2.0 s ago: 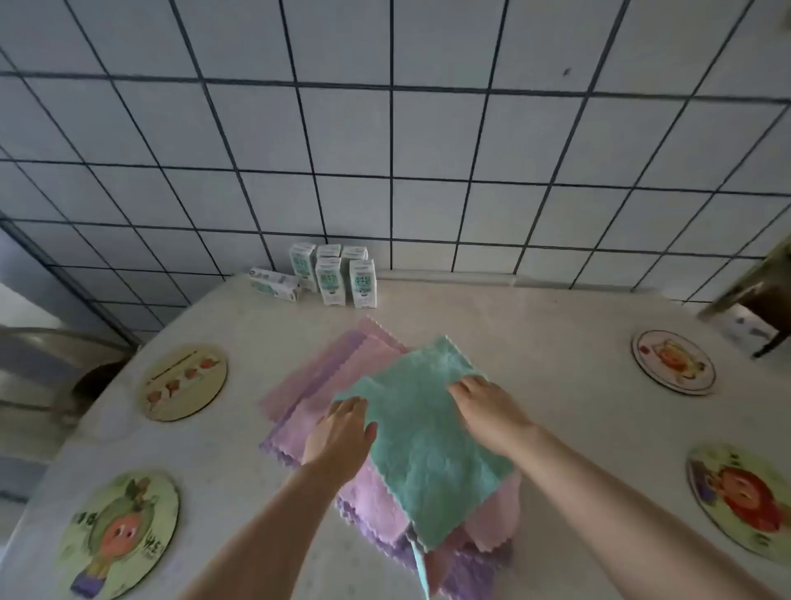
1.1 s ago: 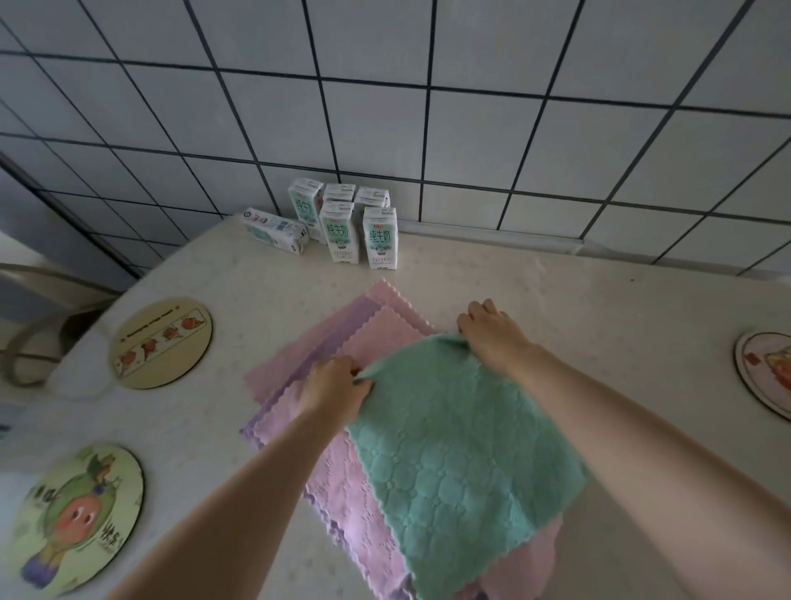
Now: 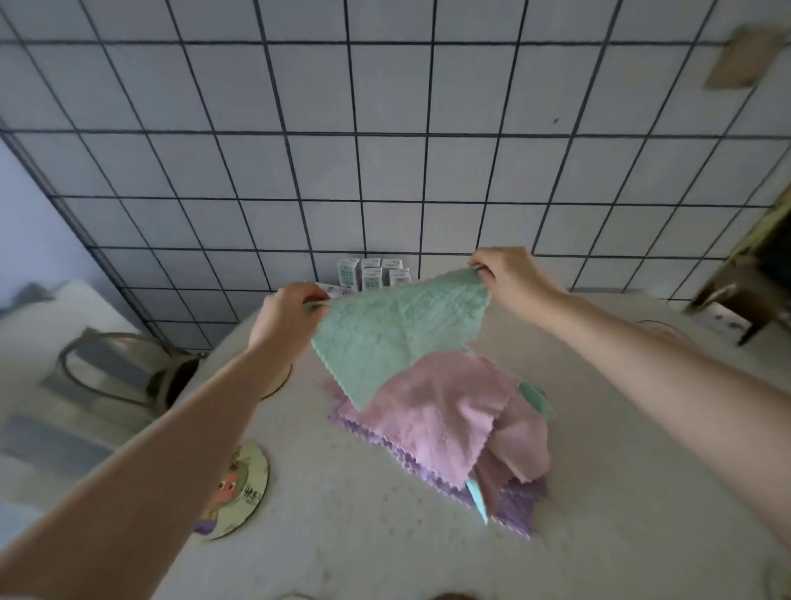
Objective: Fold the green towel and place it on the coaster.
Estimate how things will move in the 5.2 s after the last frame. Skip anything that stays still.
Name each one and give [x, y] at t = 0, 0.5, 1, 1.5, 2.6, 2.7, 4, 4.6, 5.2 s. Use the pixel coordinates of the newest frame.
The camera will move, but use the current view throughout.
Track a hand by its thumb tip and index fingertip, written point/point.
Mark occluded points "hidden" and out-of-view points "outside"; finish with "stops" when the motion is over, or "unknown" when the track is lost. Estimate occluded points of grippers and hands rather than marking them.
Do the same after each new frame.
green and pink towel: [395, 329] [277, 464] outside outside [299, 584] [300, 584] [291, 588] [288, 589] outside
left hand: [321, 305]/[330, 301] [172, 498]/[199, 484] outside outside [213, 534]/[217, 536] [215, 533]/[215, 537] outside outside outside
right hand: [481, 268]/[469, 270] [394, 491]/[377, 477] outside outside [395, 531]/[400, 534] [394, 529]/[400, 533] outside outside outside

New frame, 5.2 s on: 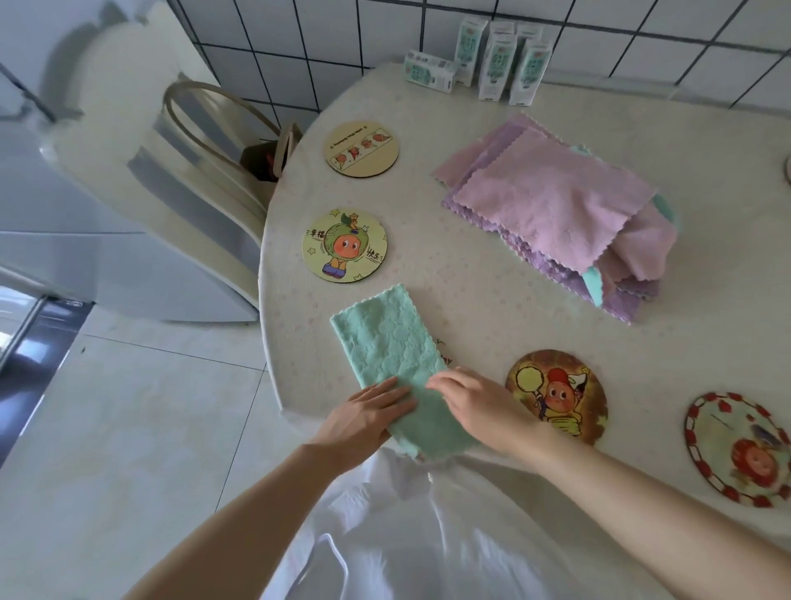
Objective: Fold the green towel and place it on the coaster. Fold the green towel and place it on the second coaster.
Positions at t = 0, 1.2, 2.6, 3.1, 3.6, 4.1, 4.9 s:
green and pink towel: [403, 369] [383, 342] [385, 337] [365, 243] [362, 122] [360, 144] [366, 145]
left hand: [399, 432]/[415, 401] [356, 348]/[363, 359] [368, 342]/[364, 348] [353, 234]/[357, 248] [336, 124]/[337, 127] [339, 150]/[335, 150] [374, 179]/[371, 175]
right hand: [449, 390]/[426, 374] [415, 334]/[439, 343] [406, 326]/[425, 332] [393, 246]/[390, 260] [387, 123]/[387, 115] [386, 137]/[392, 136] [481, 192]/[480, 190]

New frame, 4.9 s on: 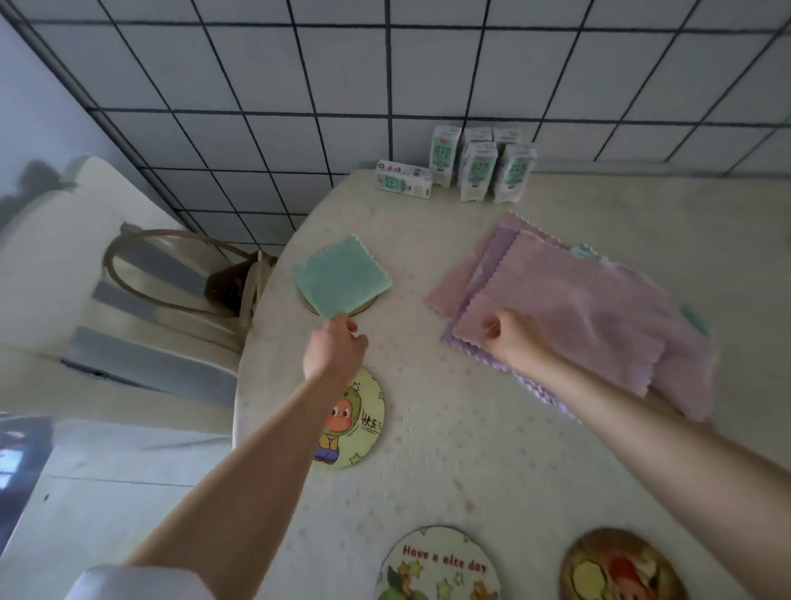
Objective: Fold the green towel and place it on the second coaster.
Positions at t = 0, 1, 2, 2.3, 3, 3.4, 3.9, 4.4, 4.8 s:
green and pink towel: [562, 309] [563, 311] [573, 303] [576, 299] [519, 238] [434, 395] [431, 518] [427, 503] [426, 486]
left hand: [360, 335]/[355, 328] [531, 382]/[548, 361] [554, 337]/[546, 344] [533, 344]/[541, 332] [443, 195]/[474, 182] [324, 476]/[365, 442] outside [319, 543]/[321, 538] [332, 480]/[325, 471]
right hand: [488, 337]/[485, 330] [587, 404]/[597, 402] [573, 381]/[592, 382] [625, 336]/[614, 334] [693, 224]/[651, 214] [571, 440]/[537, 420] outside [530, 498]/[534, 501] [517, 456]/[516, 455]

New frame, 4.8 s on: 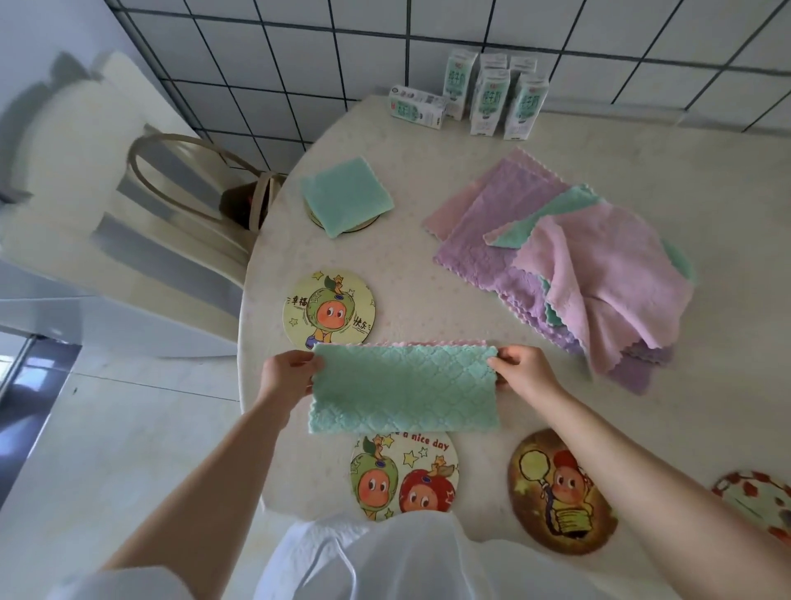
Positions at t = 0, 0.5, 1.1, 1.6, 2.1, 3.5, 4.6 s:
green and pink towel: [405, 387] [404, 384] [403, 384] [403, 388] [402, 386] [382, 441] [369, 399]
left hand: [322, 363]/[317, 358] [322, 359]/[318, 357] [361, 407]/[365, 383] [368, 472]/[363, 421] [345, 467]/[330, 421] [359, 496]/[381, 462] [326, 395]/[342, 414]
right hand: [487, 362]/[487, 362] [483, 353]/[487, 360] [480, 398]/[474, 373] [500, 468]/[453, 425] [497, 454]/[462, 422] [459, 454]/[412, 447] [405, 368]/[415, 377]

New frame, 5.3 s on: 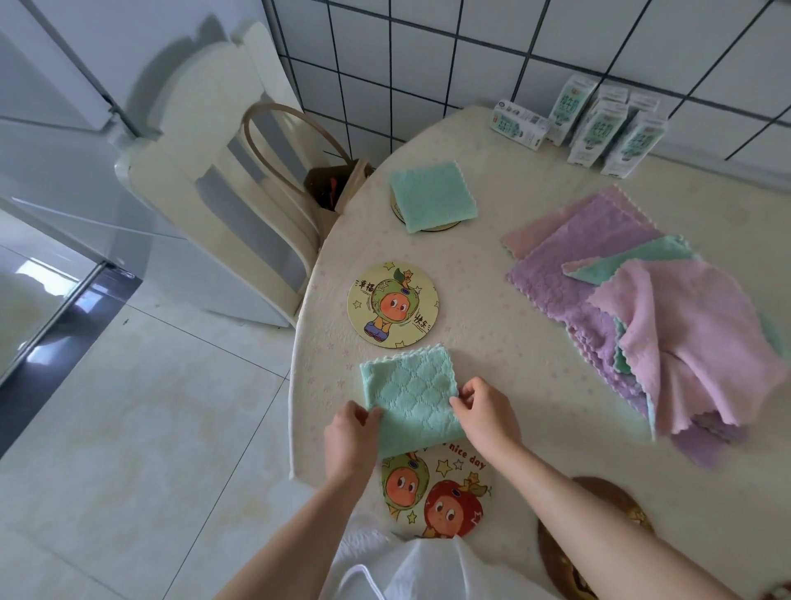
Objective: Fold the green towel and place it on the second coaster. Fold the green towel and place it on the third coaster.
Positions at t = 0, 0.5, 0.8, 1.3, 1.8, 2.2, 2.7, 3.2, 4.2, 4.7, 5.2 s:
green and pink towel: [413, 400] [421, 403] [423, 375] [390, 289] [388, 302] stops
green and pink towel: [690, 338] [690, 338] [690, 338] [690, 338] [690, 338] [690, 338] [690, 338] [683, 329] [721, 259] [641, 255] [507, 421]
left hand: [376, 406]/[371, 421] [393, 407]/[391, 417] [396, 385]/[388, 387] [368, 306]/[355, 297] [365, 315]/[349, 311] [359, 318]/[353, 298] [508, 375]/[506, 361] [613, 390]/[630, 370] [654, 163]/[662, 174] [552, 216]/[575, 192] [412, 491]/[424, 467]
right hand: [454, 395]/[462, 399] [450, 397]/[463, 402] [453, 359]/[458, 367] [430, 281]/[428, 268] [428, 296]/[438, 294] [487, 329]/[486, 325] [631, 407]/[635, 396] [675, 409]/[672, 396] outside outside [628, 527]/[609, 520]

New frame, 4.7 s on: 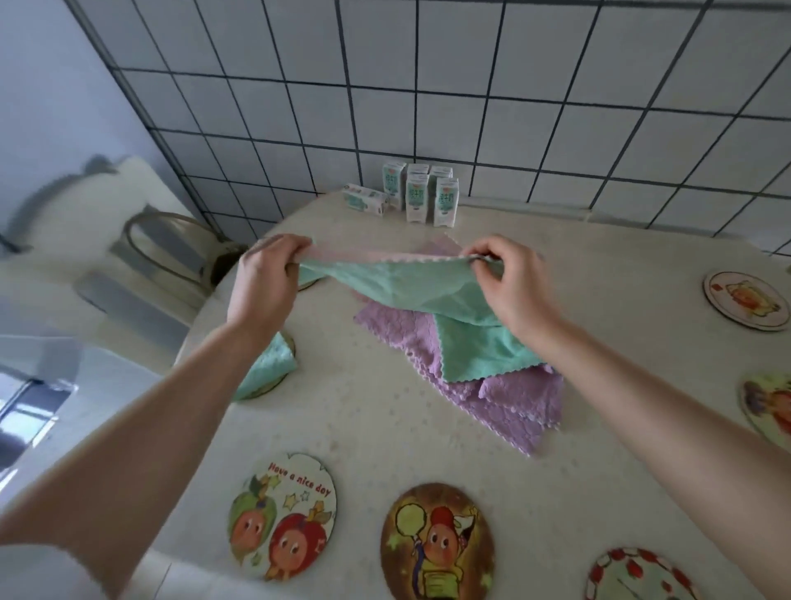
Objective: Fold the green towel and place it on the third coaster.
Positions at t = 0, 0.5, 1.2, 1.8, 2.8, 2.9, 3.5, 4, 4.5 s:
green and pink towel: [408, 280] [342, 444] [343, 496] [351, 476] [352, 472] [351, 470] stops
left hand: [287, 259]/[303, 241] [240, 527]/[250, 500] [229, 543]/[230, 534] [259, 444]/[261, 444] [256, 435]/[256, 444] [251, 440]/[250, 445] [316, 556]/[333, 518] [264, 570]/[273, 521] [264, 563]/[274, 517]
right hand: [474, 262]/[463, 257] [424, 515]/[402, 511] [430, 558]/[421, 546] [429, 442]/[426, 439] [436, 431]/[445, 440] [439, 436]/[443, 439] [389, 533]/[378, 509] [441, 561]/[406, 520] [431, 533]/[405, 515]

